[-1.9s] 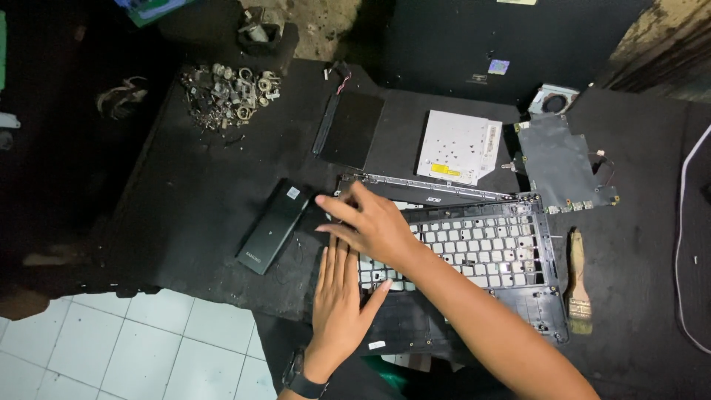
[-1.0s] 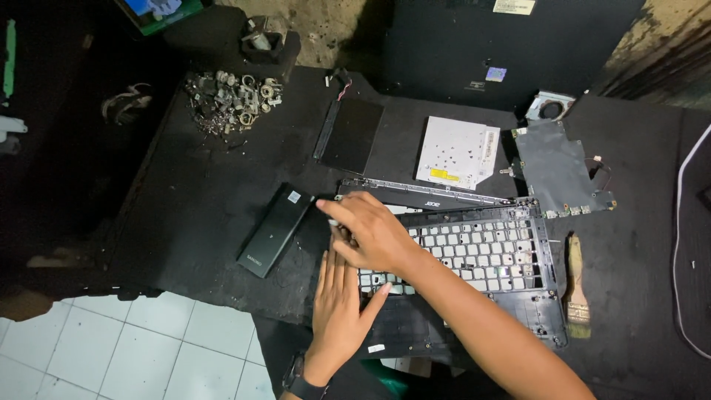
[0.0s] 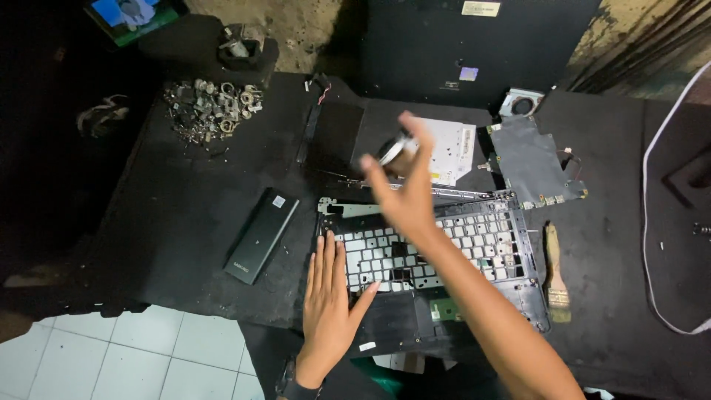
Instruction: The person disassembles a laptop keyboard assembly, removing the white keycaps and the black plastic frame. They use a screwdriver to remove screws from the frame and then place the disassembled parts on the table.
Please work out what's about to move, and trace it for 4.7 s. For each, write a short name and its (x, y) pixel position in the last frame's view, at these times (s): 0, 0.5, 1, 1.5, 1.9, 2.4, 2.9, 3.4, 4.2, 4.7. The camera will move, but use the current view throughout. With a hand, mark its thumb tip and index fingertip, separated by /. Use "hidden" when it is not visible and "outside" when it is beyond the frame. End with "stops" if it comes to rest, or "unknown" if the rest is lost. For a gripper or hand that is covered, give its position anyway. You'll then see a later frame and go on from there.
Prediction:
black and silver screwdriver: (389, 154) (385, 187) (360, 220) (363, 218) (364, 218) (365, 217) (451, 189) (464, 191) (446, 206) (442, 213)
left hand: (378, 285)/(340, 240) (377, 285)/(351, 239) (376, 286)/(351, 243) (376, 285)/(352, 244) (376, 285)/(351, 243) (377, 286)/(351, 242) (377, 288)/(350, 241) (379, 290)/(352, 241) (425, 275)/(415, 225) (423, 271)/(414, 227)
right hand: (360, 164)/(395, 121) (366, 201)/(388, 160) (350, 226)/(346, 206) (349, 225)/(355, 198) (359, 224)/(357, 195) (350, 223)/(362, 193) (433, 195)/(471, 162) (440, 195)/(480, 164) (431, 219)/(452, 184) (430, 218)/(449, 193)

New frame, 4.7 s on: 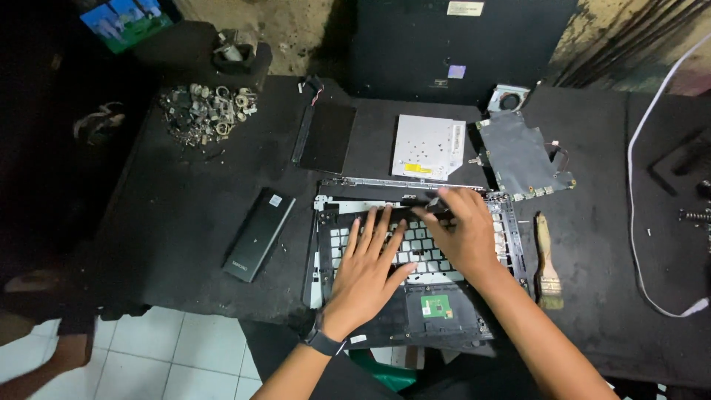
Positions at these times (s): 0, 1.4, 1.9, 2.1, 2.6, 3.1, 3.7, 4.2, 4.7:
black and silver screwdriver: (433, 207) (435, 205) (440, 204) (441, 201) (440, 201) (435, 207) (516, 183) (553, 187) (542, 182)
right hand: (423, 213)/(439, 186) (421, 214)/(447, 188) (424, 212)/(453, 184) (425, 209)/(454, 184) (421, 211)/(452, 185) (422, 207)/(447, 188) (483, 190)/(541, 162) (520, 189)/(589, 159) (516, 186)/(576, 158)

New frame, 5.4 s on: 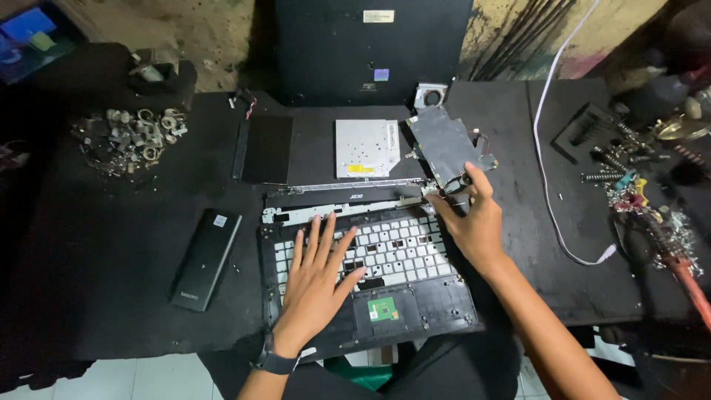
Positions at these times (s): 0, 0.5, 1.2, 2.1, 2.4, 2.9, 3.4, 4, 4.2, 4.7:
black and silver screwdriver: (453, 187) (451, 188) (448, 190) (446, 190) (477, 176) (465, 181) (451, 184) (466, 178) (457, 178) (484, 187)
right hand: (433, 199)/(469, 167) (432, 199)/(464, 168) (433, 196)/(461, 163) (436, 201)/(456, 168) (454, 185)/(496, 153) (447, 190)/(484, 159) (437, 196)/(458, 161) (447, 193)/(484, 156) (445, 196)/(467, 154) (462, 205)/(502, 169)

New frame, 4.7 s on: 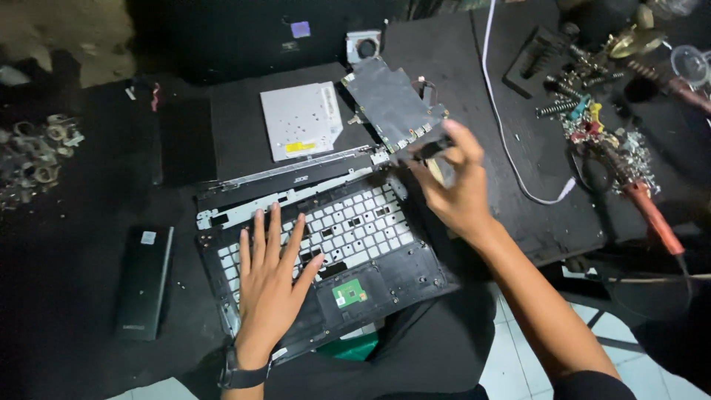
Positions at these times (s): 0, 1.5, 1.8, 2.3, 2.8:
black and silver screwdriver: (430, 149) (464, 233) (461, 231) (451, 236) (439, 240)
right hand: (411, 171)/(445, 126) (444, 249)/(487, 214) (441, 250)/(481, 214) (435, 258)/(470, 220) (421, 259)/(456, 224)

